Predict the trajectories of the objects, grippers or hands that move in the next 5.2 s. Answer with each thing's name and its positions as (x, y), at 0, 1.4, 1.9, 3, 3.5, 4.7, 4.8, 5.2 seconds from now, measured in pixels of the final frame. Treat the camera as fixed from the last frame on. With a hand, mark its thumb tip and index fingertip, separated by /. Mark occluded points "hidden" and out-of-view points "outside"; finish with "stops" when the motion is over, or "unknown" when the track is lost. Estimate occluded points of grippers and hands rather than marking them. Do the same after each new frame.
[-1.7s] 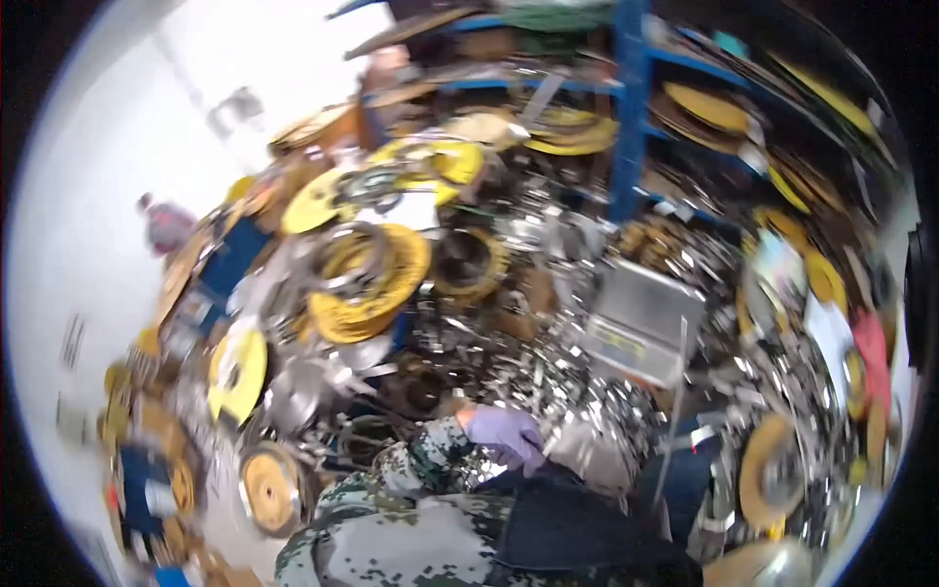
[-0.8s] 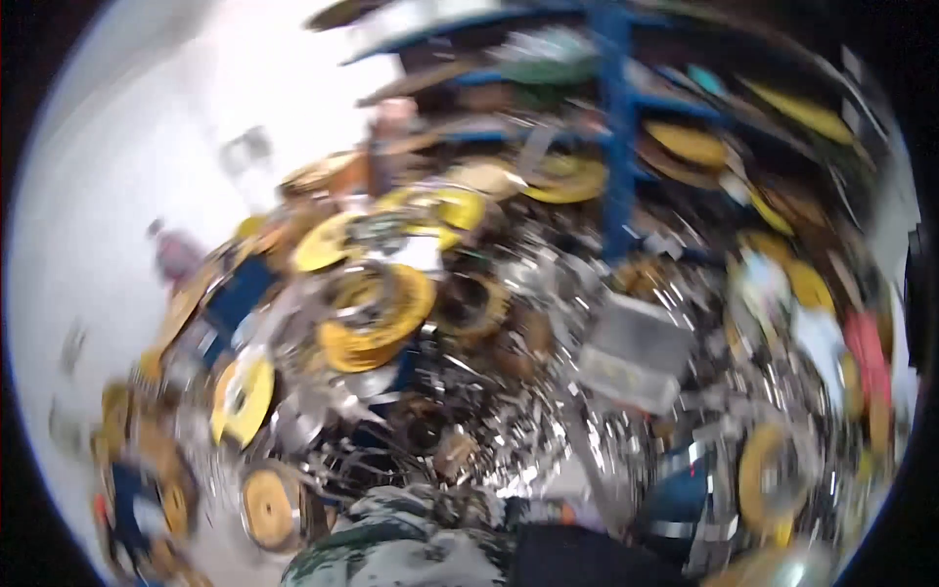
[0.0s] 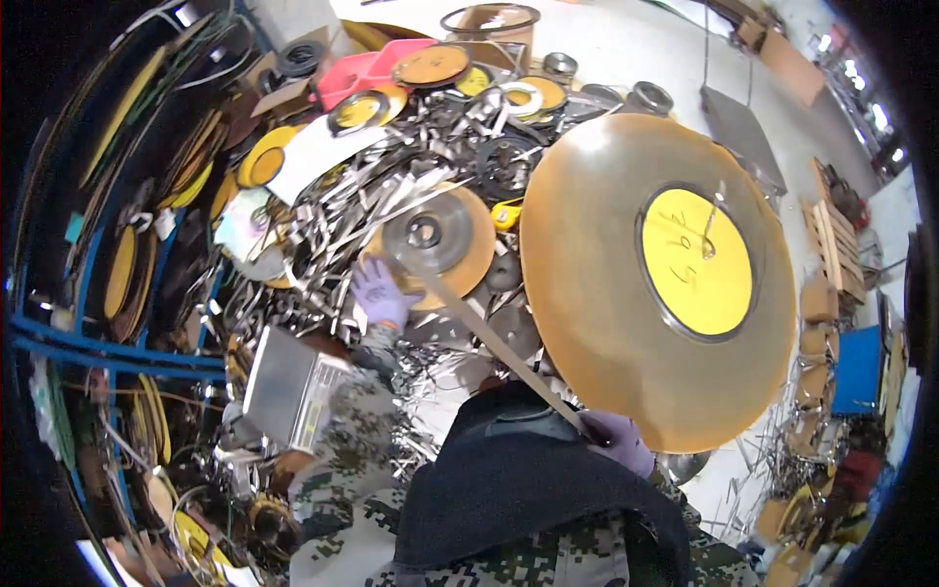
flat metal guide stick: (502, 349) (728, 385) (755, 342) (701, 365) (735, 403) (586, 227) (632, 196) (762, 179)
large amber reel with yellow 395 center: (690, 267) (722, 261) (719, 262) (699, 274) (699, 274) (697, 260) stops
left hand: (413, 290)/(376, 257) (625, 295)/(617, 262) (619, 280)/(610, 243) (652, 375)/(661, 363) (398, 367)/(390, 361) (631, 374)/(624, 361) (624, 356)/(617, 340) (657, 343)/(656, 333)
right hand: (576, 450)/(574, 421) (709, 428)/(708, 419) (720, 416)/(738, 401) (663, 421)/(665, 423) (691, 449)/(697, 447) (639, 293)/(643, 284) (681, 262)/(686, 258) (752, 225)/(757, 228)

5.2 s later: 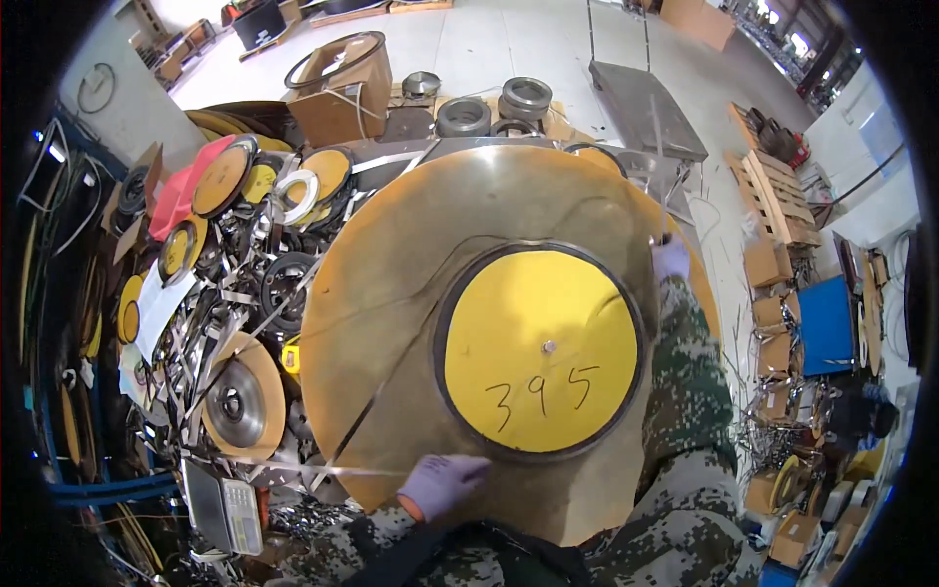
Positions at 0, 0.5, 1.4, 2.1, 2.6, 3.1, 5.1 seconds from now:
flat metal guide stick: (659, 173) (660, 322) (712, 554) (656, 438) (667, 459) (639, 452) (622, 431)
thin steel strip offcut: (254, 336) (254, 336) (254, 336) (254, 336) (274, 318) (175, 497) hidden
left hand: (480, 476)/(485, 458) (498, 520)/(509, 512) (288, 517)/(283, 507) (250, 494)/(249, 486) (213, 387)/(213, 382) (163, 457)/(155, 447) (230, 428)/(212, 417)
right hand: (652, 241)/(661, 241) (668, 404)/(682, 397) (648, 510)/(650, 498) (543, 468)/(538, 461) (546, 472)/(543, 465) (521, 469)/(514, 462) (473, 461)/(473, 452)

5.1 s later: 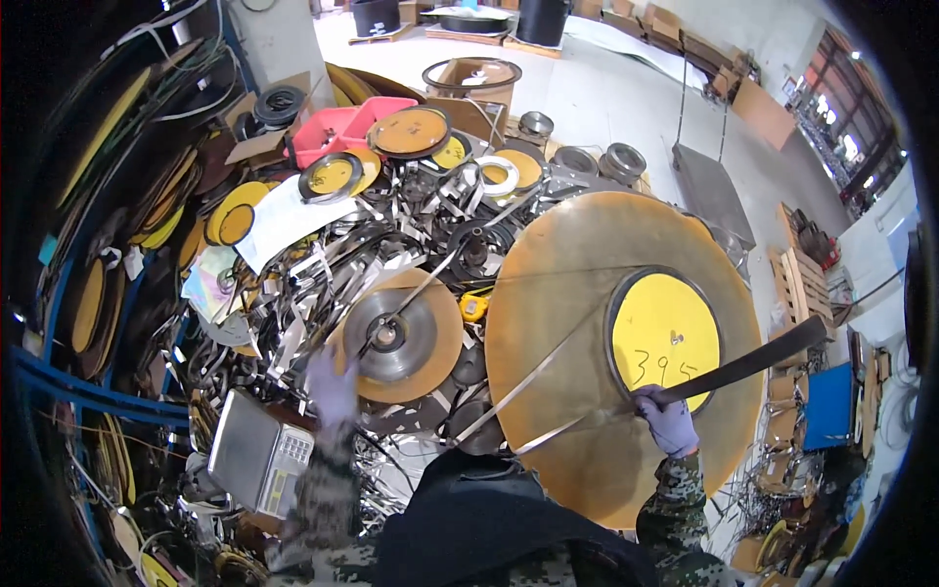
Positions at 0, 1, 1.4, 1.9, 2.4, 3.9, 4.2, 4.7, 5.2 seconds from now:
flat metal guide stick: (742, 365) (737, 367) (734, 373) (736, 365) (712, 214) hidden (703, 194) (691, 170) (689, 169)
long thin steel band: (522, 386) (522, 386) (522, 386) (522, 386) (522, 386) (509, 392) (509, 445) (525, 437) (531, 436)
left hand: (350, 367)/(329, 350) (248, 394)/(254, 395) (283, 409)/(266, 402) (421, 375)/(392, 345) (547, 394)/(523, 358) (389, 525)/(382, 519) (404, 563)/(398, 560) (417, 578)/(410, 574) outside
right hand: (638, 402)/(635, 398) (639, 404)/(635, 399) (636, 403)/(632, 398) (633, 389)/(631, 383) (630, 269)/(642, 260) (638, 232)/(650, 224) (661, 226)/(666, 222) (656, 216)/(661, 213) (657, 214)/(662, 212)

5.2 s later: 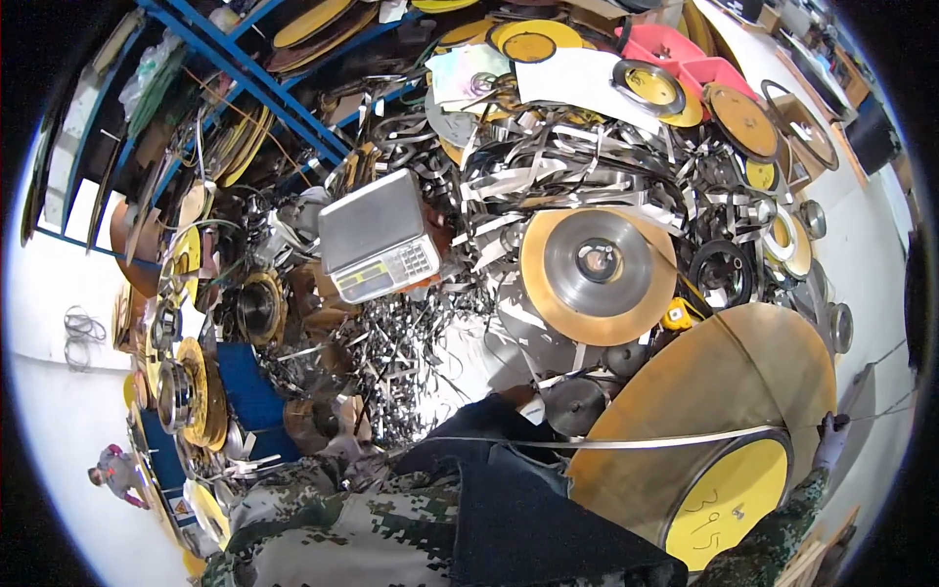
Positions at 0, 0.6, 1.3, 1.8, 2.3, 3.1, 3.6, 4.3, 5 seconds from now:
flat metal guide stick: (874, 415) (877, 416) (879, 441) (880, 462) (851, 509) (749, 467) (681, 482) (661, 536) (660, 575)
long thin steel band: (587, 445) (602, 447) (654, 453) (716, 440) stops
left hand: (372, 452)/(366, 444) (328, 421)/(322, 416) (340, 444)/(336, 435) (641, 460)/(664, 416) (653, 429)/(663, 417) (674, 415)/(680, 402) (656, 418)/(664, 405) (690, 374)/(702, 359) (641, 407)/(650, 392)
right hand: (830, 413)/(833, 417) (832, 415)/(834, 420) (838, 438)/(842, 436) (823, 429)/(826, 440) (812, 469)/(820, 473) (689, 505)/(709, 498) (604, 526)/(625, 521) (582, 551)/(602, 553) (605, 574)/(619, 580)

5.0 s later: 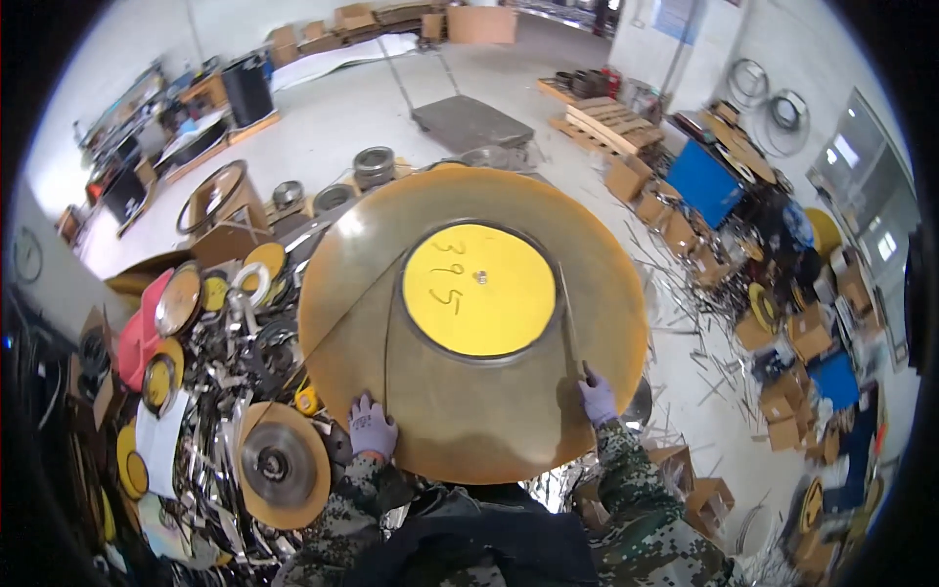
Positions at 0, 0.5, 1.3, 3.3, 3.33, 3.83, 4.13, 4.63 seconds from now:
flat metal guide stick: (572, 320) (460, 254) (447, 270) (446, 263) (448, 261) (485, 248) (465, 255) (441, 280)
left hand: (391, 418)/(379, 409) (386, 404)/(373, 393) (438, 421)/(416, 396) (469, 482)/(459, 463) (470, 482)/(460, 462) (473, 472)/(441, 447) (442, 456)/(404, 430) (452, 442)/(423, 418)
right hand: (581, 379)/(587, 359) (485, 304)/(482, 286) (489, 314)/(481, 296) (490, 305)/(483, 287) (492, 304)/(484, 286) (511, 292)/(506, 274) (500, 298)/(493, 280) (494, 326)/(481, 304)

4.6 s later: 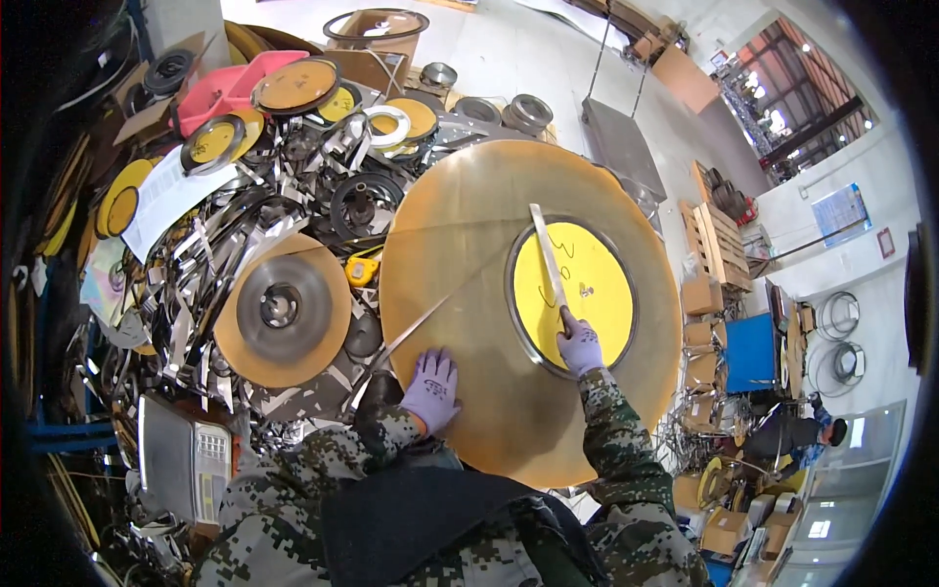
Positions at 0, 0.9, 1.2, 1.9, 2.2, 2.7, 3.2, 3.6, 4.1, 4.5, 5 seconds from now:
flat metal guide stick: (550, 264) (523, 327) (560, 287) (558, 257) (559, 258) (564, 257) (561, 254) (560, 254) (566, 256) (643, 320) (641, 262)
left hand: (459, 403)/(451, 366) (429, 298)/(424, 289) (433, 306)/(429, 294) (450, 314)/(446, 306) (452, 312)/(449, 307) (465, 311)/(461, 306) (480, 360)/(472, 342) (484, 388)/(482, 364) (460, 381)/(447, 343) (464, 413)/(466, 373) (456, 362)/(454, 328)
right hand: (561, 335)/(564, 309) (524, 414)/(533, 390) (554, 365)/(564, 341) (573, 325)/(574, 302) (573, 326)/(575, 305) (582, 323)/(581, 299) (578, 320)/(577, 297) (576, 320)/(576, 297) (573, 320)/(579, 298) (619, 345)/(632, 337) (652, 260)/(663, 260)

